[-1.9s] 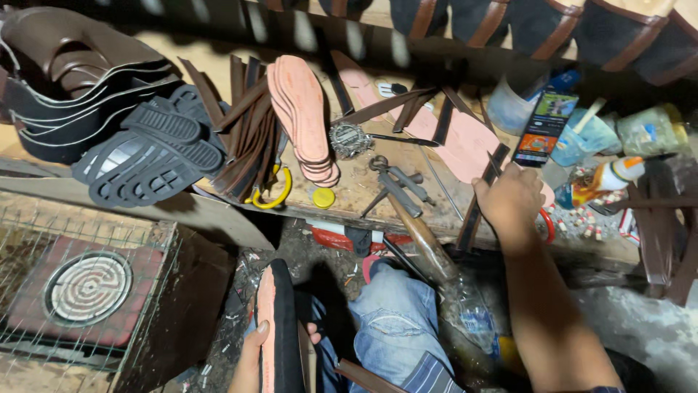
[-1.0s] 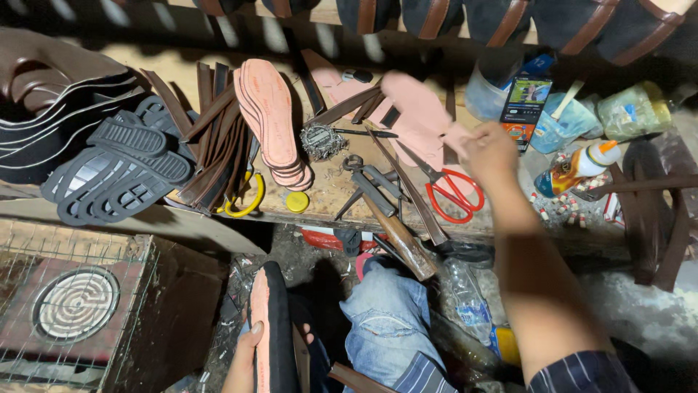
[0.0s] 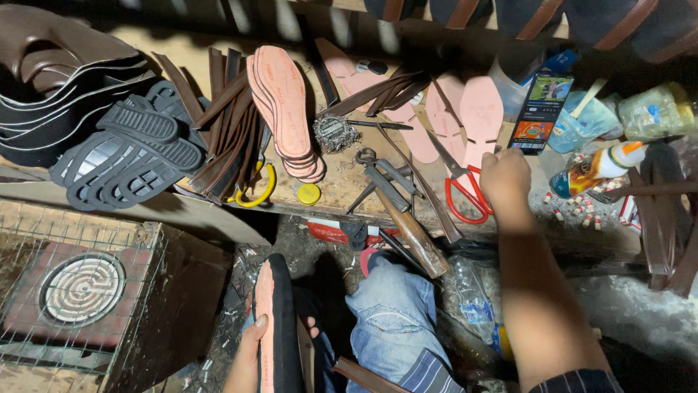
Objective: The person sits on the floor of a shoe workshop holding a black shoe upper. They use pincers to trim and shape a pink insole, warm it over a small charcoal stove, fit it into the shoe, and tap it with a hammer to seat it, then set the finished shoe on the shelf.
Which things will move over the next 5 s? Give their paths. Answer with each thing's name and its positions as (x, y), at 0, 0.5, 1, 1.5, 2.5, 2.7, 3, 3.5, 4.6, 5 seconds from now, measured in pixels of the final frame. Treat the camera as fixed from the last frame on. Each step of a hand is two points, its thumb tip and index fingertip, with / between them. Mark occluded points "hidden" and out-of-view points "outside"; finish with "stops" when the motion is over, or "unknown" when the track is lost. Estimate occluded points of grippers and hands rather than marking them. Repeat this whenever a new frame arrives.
black shoe on wooden last: (277, 324) (279, 325) (278, 325) (278, 329) (204, 348) (206, 355) outside (196, 384) (189, 384) outside
pink notched insole template: (445, 118) (448, 111) (429, 129) (421, 119) (368, 342) (354, 357) (346, 369) (347, 372) (447, 188) outside
pink notched insole template: (481, 122) (467, 133) stops
brown-edged leather strap: (368, 377) (368, 377) (368, 377) (368, 377) (368, 377) (368, 377) (368, 377) (389, 383) (447, 204) (420, 286)
left hand: (263, 315)/(295, 307) (267, 316)/(299, 310) (266, 318)/(300, 310) (266, 316)/(307, 317) (205, 358)/(194, 324) (202, 366)/(192, 338) outside/(153, 363) outside/(140, 354) outside/(111, 352) outside/(138, 347)
right hand: (484, 144)/(497, 148) (424, 145)/(457, 138) (421, 156)/(456, 127) (440, 133)/(446, 129) (410, 339)/(398, 307) (390, 337)/(399, 315) (387, 330)/(371, 312) (387, 360)/(382, 304) (468, 185)/(474, 166) (315, 334)/(307, 332)

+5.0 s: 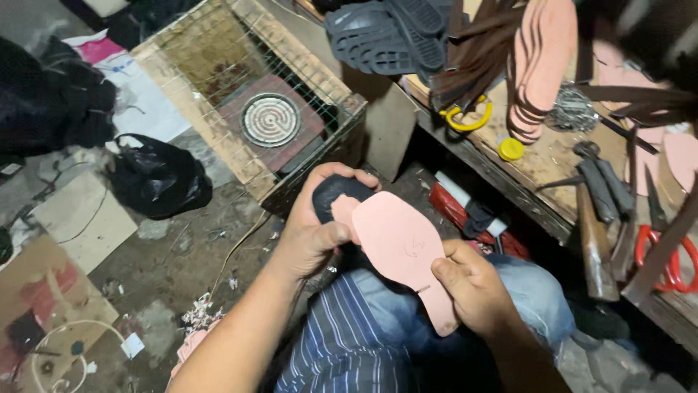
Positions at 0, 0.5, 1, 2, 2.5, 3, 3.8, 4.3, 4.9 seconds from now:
black shoe on wooden last: (354, 218) (354, 235) (348, 233) (329, 233) (322, 235) (327, 234) (345, 226) (348, 223) (351, 218)
pink notched insole template: (406, 257) (386, 252) (379, 252) (334, 222) (323, 232) (323, 225) (344, 221) (349, 219) (351, 208)
black pen: (629, 135) (629, 135) (629, 135) (629, 135) (629, 135) (629, 135) (612, 127) (621, 117) (490, 257)
left hand: (345, 229)/(350, 172) (367, 235)/(357, 186) (356, 227)/(349, 188) (295, 193)/(296, 178) (286, 214)/(284, 190) (314, 222)/(310, 199) (354, 231)/(353, 218) (357, 224)/(353, 208) (357, 212)/(343, 187)
right hand: (437, 264)/(427, 258) (414, 253)/(406, 255) (402, 249)/(401, 254) (371, 276)/(383, 236) (362, 283)/(370, 255) (362, 274)/(371, 248) (614, 145)/(606, 130) (622, 124)/(646, 108) (457, 230)/(454, 215)

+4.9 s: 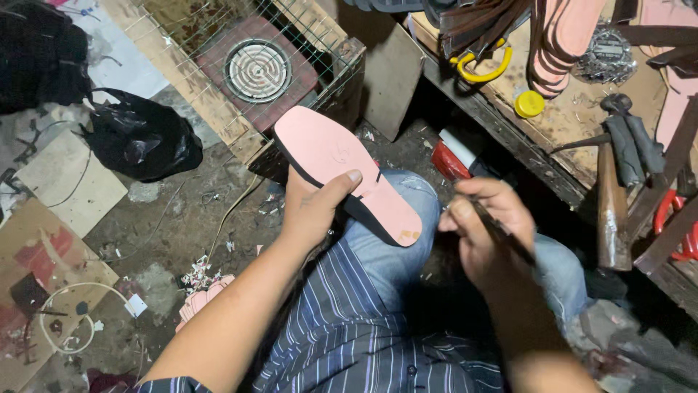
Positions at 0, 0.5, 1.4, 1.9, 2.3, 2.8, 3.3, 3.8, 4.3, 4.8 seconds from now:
black shoe on wooden last: (347, 183) (337, 186) (335, 184) (344, 182) (342, 185) (329, 237) (348, 235) (384, 239) (399, 253) (400, 254)
pink notched insole template: (347, 172) (335, 169) (336, 171) (345, 173) outside (670, 81) stops
brown-edged leather strap: (670, 238) (670, 238) (670, 238) (670, 238) (670, 238) (670, 238) outside outside (397, 253) (533, 275)
black pen: (499, 227) (432, 202) (434, 212) (391, 215) (667, 132) outside outside stops
left hand: (354, 176)/(338, 149) (355, 182)/(341, 159) (358, 187)/(332, 160) (353, 186)/(338, 159) (332, 176)/(336, 157) (305, 171)/(346, 170) (326, 171)/(376, 180) (380, 221)/(392, 201) (380, 224)/(401, 214) (382, 262)/(403, 218)
right hand: (463, 197)/(461, 180) (389, 208)/(393, 194) (393, 203)/(397, 193) (388, 241)/(401, 194) (607, 160)/(653, 150) outside (672, 195)/outside (623, 225)/(625, 215) (429, 271)/(429, 249) (480, 261)/(479, 261)

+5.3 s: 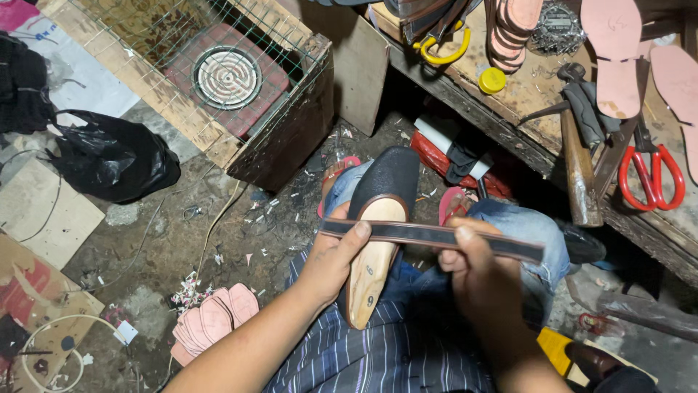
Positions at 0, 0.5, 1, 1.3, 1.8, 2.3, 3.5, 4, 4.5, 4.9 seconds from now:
black shoe on wooden last: (378, 235) (377, 235) (383, 239) (386, 244) (447, 299) (440, 234) (428, 234) stops
brown-edged leather strap: (431, 236) (392, 231) (379, 238) (381, 253) (405, 308) hidden (432, 214) (433, 213) (432, 215) (430, 225)
left hand: (366, 223)/(375, 204) (353, 214)/(373, 212) (343, 229)/(368, 232) (344, 238)/(367, 241) (383, 263)/(416, 240) (426, 261)/(434, 181) (418, 261)/(421, 211) (419, 260)/(423, 214) (422, 258)/(423, 237) (412, 250)/(414, 245)
right hand: (456, 239)/(447, 229) (441, 237)/(431, 225) (402, 254)/(388, 248) (404, 257)/(394, 252) (467, 254)/(452, 229) (493, 235)/(489, 213) (446, 232)/(435, 216) (448, 234)/(432, 216) (447, 242)/(428, 228) (445, 245)/(425, 230)

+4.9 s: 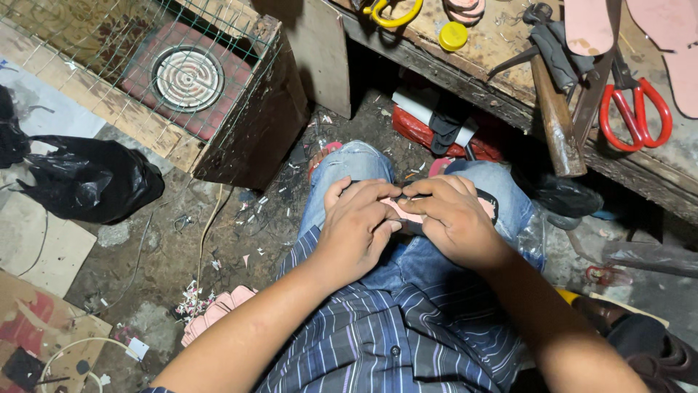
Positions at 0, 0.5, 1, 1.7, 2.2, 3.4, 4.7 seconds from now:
wooden-handled hammer: (553, 111) (553, 111) (553, 111) (553, 111) (576, 95) (485, 255) (456, 240)
left hand: (393, 229)/(394, 223) (395, 228)/(395, 221) (393, 233)/(392, 191) (393, 224)/(396, 201) (398, 209)/(396, 193) (407, 235)/(400, 194) (406, 228)/(392, 172)
right hand: (428, 218)/(405, 206) (429, 219)/(407, 208) (407, 234)/(404, 218) (411, 216)/(412, 208) (576, 140)/(597, 113) (458, 279)/(466, 236) (465, 275)/(472, 265)

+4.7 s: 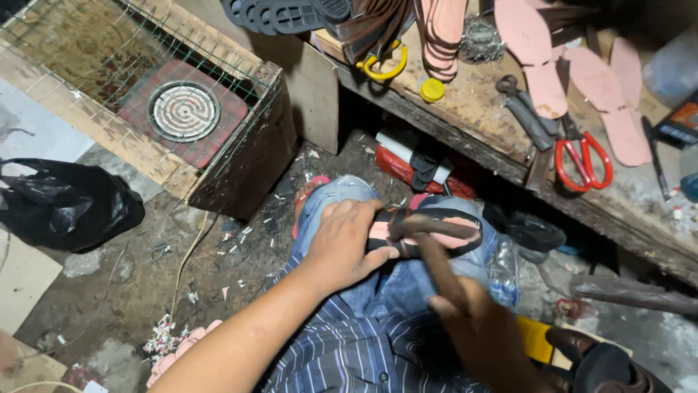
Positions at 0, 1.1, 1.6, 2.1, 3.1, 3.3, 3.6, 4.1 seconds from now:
black shoe on wooden last: (406, 233) (413, 187) (400, 259) (387, 233) (397, 219) (407, 219) (409, 223) (393, 230)
brown-edged leather strap: (397, 231) (376, 212) (399, 273) (396, 242) (423, 223) (436, 224) (442, 233) (415, 232)
wooden-handled hammer: (438, 267) (616, 173) (616, 182) stops
left hand: (393, 256)/(381, 204) (395, 237)/(397, 181) (393, 284)/(410, 236) (394, 249)/(393, 214) (309, 193)/(338, 193) (319, 199)/(346, 201) (336, 209)/(352, 200) (319, 189)/(335, 179)
right hand: (447, 303)/(453, 293) (592, 196)/(635, 186) (418, 293)/(415, 228) (395, 297)/(415, 228) (489, 229)/(441, 236) (493, 229)/(446, 238) (493, 238)/(445, 241) (485, 273)/(433, 231)

